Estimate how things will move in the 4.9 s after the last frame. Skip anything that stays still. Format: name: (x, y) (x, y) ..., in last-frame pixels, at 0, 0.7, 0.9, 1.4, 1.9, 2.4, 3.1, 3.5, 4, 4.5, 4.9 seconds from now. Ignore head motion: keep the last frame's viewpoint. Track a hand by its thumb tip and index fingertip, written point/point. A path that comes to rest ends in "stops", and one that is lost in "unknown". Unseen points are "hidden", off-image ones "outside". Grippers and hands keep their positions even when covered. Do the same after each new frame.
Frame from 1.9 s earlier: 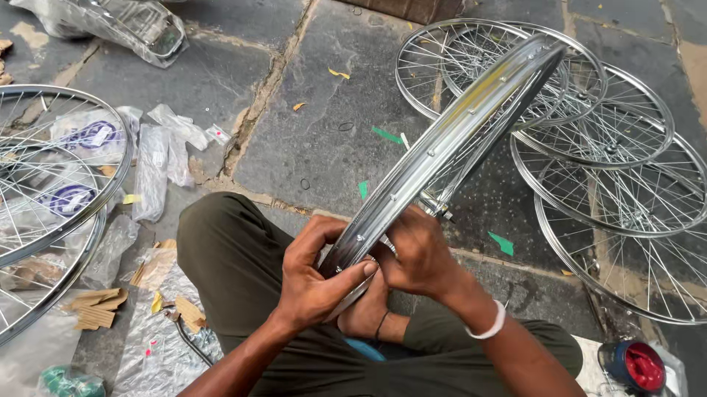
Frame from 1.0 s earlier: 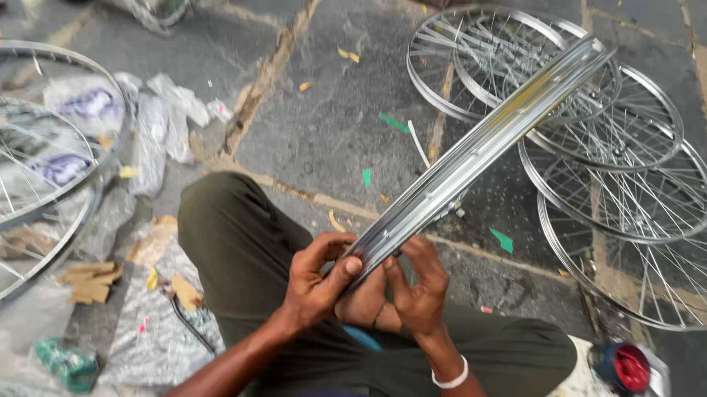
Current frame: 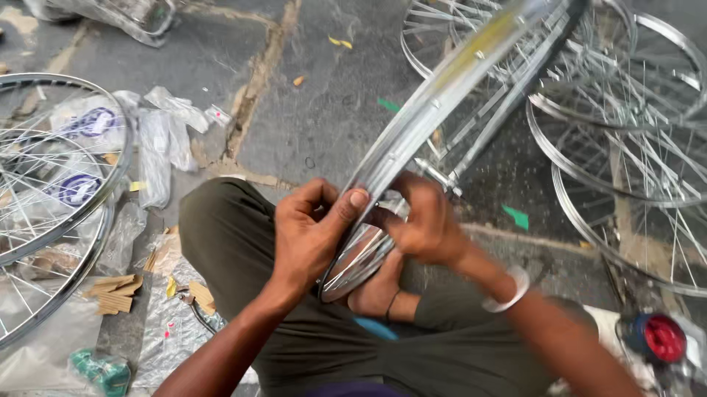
silver spoked bicycle wheel: (442, 149) (437, 143) (437, 150) (444, 155) (435, 147) (440, 157) (442, 163) stops
left hand: (357, 202)/(348, 217) (353, 201)/(346, 194) (362, 202)/(358, 195) (362, 202)/(353, 213) (362, 194)/(367, 204) (355, 221)/(367, 198) (368, 209)/(369, 199) (355, 191)/(359, 197) (363, 193)/(363, 198) (418, 198)/(404, 156) (359, 274)/(330, 247)
right hand: (367, 208)/(362, 187) (383, 231)/(367, 211) (364, 203)/(371, 187) (394, 229)/(374, 203) (363, 232)/(383, 209) (380, 226)/(370, 201) (394, 216)/(404, 201) (364, 223)/(360, 194) (367, 202)/(381, 189) (438, 208)/(436, 200) (489, 229)/(484, 225)

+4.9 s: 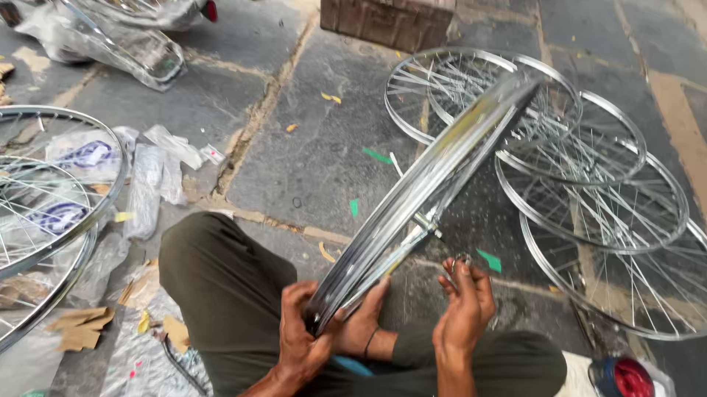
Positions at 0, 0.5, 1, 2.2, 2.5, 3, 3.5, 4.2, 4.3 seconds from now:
silver spoked bicycle wheel: (420, 204) (422, 195) (412, 199) (424, 196) (421, 192) (419, 191) (418, 193) (419, 189) (419, 196)
small round metal spoke key: (460, 264) (418, 261) (349, 273) hidden hidden hidden (366, 243) hidden hidden
left hand: (344, 305)/(318, 278) (368, 292)/(346, 261) (322, 277)/(321, 284) (338, 271)/(343, 264) (330, 255)/(334, 251) (327, 251)/(329, 248) (332, 232)/(335, 223) (320, 246)/(319, 246) (322, 245)/(319, 242)
right hand: (464, 262)/(460, 259) (409, 282)/(430, 261) (346, 286)/(349, 258) (344, 281)/(355, 267) (335, 260)/(347, 251) (337, 269)/(343, 247) (361, 246)/(374, 225) (328, 262)/(330, 233) (335, 256)/(341, 234)

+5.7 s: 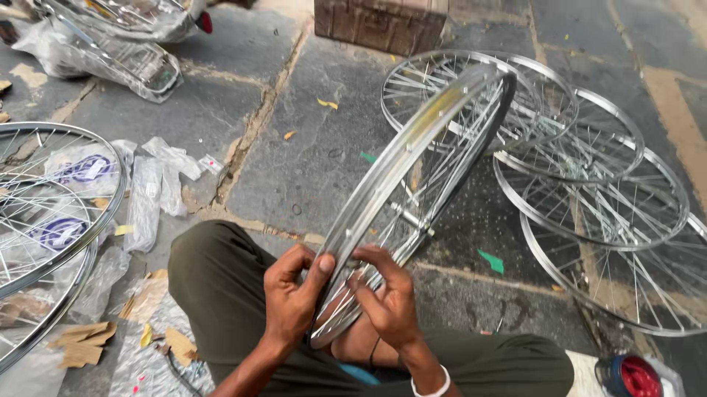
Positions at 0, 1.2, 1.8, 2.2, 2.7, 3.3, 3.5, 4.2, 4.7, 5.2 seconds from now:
small round metal spoke key: (355, 264) hidden hidden hidden hidden hidden (384, 240) (362, 251) (345, 260) (356, 254)
left hand: (330, 258)/(326, 269) (337, 239)/(334, 250) (329, 265)/(324, 261) (330, 265)/(327, 248) (329, 264)/(330, 260) (331, 233)/(334, 237) (349, 228)/(334, 256) (330, 255)/(330, 254) (334, 249)/(337, 249) (334, 244)/(334, 243)
right hand: (350, 274)/(356, 248) (357, 266)/(360, 259) (347, 270)/(344, 250) (351, 265)/(350, 251) (344, 278)/(335, 250) (345, 271)/(356, 251) (372, 253)/(388, 234) (339, 279)/(339, 254) (338, 263)/(354, 258) (340, 260)/(354, 252)

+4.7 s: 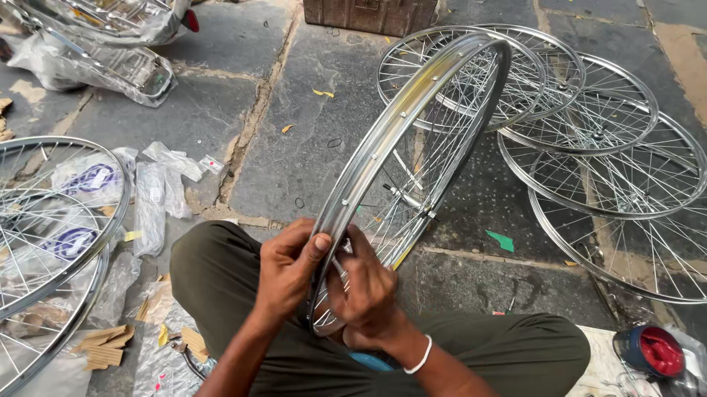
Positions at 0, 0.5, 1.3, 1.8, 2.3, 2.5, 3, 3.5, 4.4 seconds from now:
silver spoked bicycle wheel: (409, 187) (415, 187) (409, 186) (410, 175) (408, 182) (410, 172) (410, 184) stops
small round metal spoke key: (345, 247) (356, 240) (374, 230) (329, 242) (319, 248) (326, 242) (328, 245) (339, 243) hidden
left hand: (332, 237)/(336, 236) (331, 232)/(332, 231) (339, 206)/(328, 231) (302, 241)/(300, 251) (298, 237)/(300, 239) (306, 245)/(308, 236) (305, 236)/(305, 237) (317, 244)/(321, 238) (323, 242)/(332, 239)
right hand: (339, 250)/(353, 245) (339, 247)/(352, 239) (364, 237)/(380, 218) (334, 247)/(327, 233) (315, 266)/(317, 233) (320, 252)/(325, 228) (327, 254)/(325, 234) (327, 255)/(337, 244) (333, 254)/(340, 242)

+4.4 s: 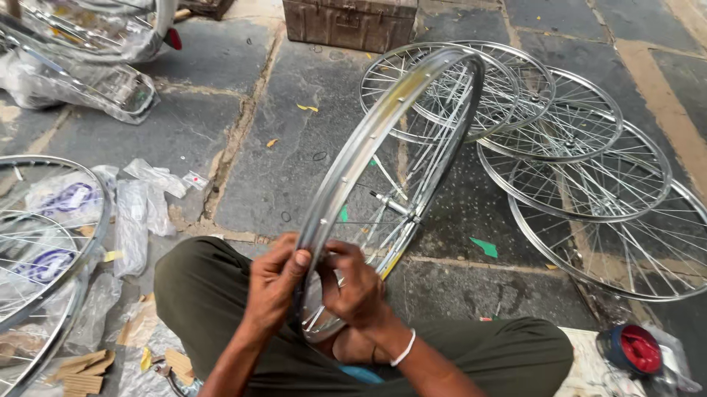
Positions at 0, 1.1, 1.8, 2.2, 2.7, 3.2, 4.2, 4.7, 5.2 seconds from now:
small round metal spoke key: hidden hidden (323, 240) hidden hidden hidden (318, 255) (325, 248) (339, 249)
left hand: (307, 256)/(317, 253) (289, 227)/(300, 243) (302, 242)/(306, 252) (289, 232)/(294, 243) (298, 238)/(297, 247) (305, 242)/(307, 238) (297, 247)/(300, 248) (307, 244)/(317, 245) (311, 236)/(316, 236)
right hand: (319, 268)/(325, 255) (324, 270)/(332, 253) (312, 265)/(314, 241) (313, 256)/(318, 241) (316, 258)/(316, 224) (315, 245)/(320, 231) (313, 268)/(312, 239) (318, 255)/(326, 244) (321, 247)/(331, 236)

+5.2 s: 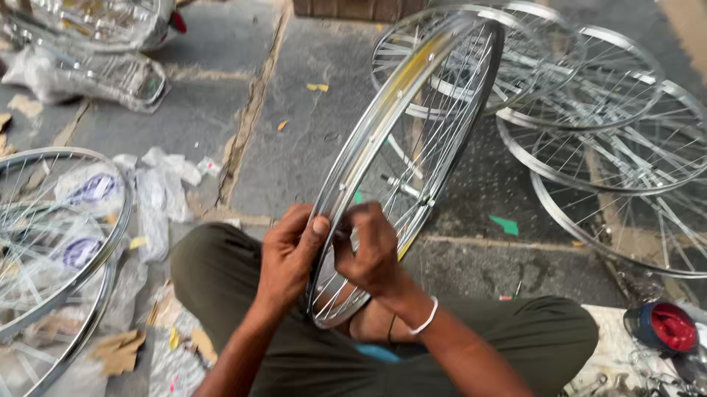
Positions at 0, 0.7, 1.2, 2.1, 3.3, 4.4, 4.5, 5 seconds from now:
silver spoked bicycle wheel: (404, 174) (404, 167) (393, 174) (399, 172) (400, 171) (396, 174) (400, 177) (398, 161)
small round metal spoke key: (350, 233) (369, 233) (318, 242) (326, 235) (334, 230) hidden hidden (364, 200)
left hand: (320, 221)/(327, 221) (318, 219)/(305, 248) (292, 235)/(292, 251) (300, 228)/(299, 233) (309, 227)/(311, 226) (314, 233)/(320, 235) (316, 234)/(320, 234) (315, 194)/(304, 230)
right hand: (331, 232)/(341, 220) (354, 244)/(377, 224) (327, 249)/(317, 225) (321, 249)/(317, 221) (322, 239)/(333, 225) (323, 255)/(322, 231) (328, 245)/(327, 225) (356, 212)/(364, 192)

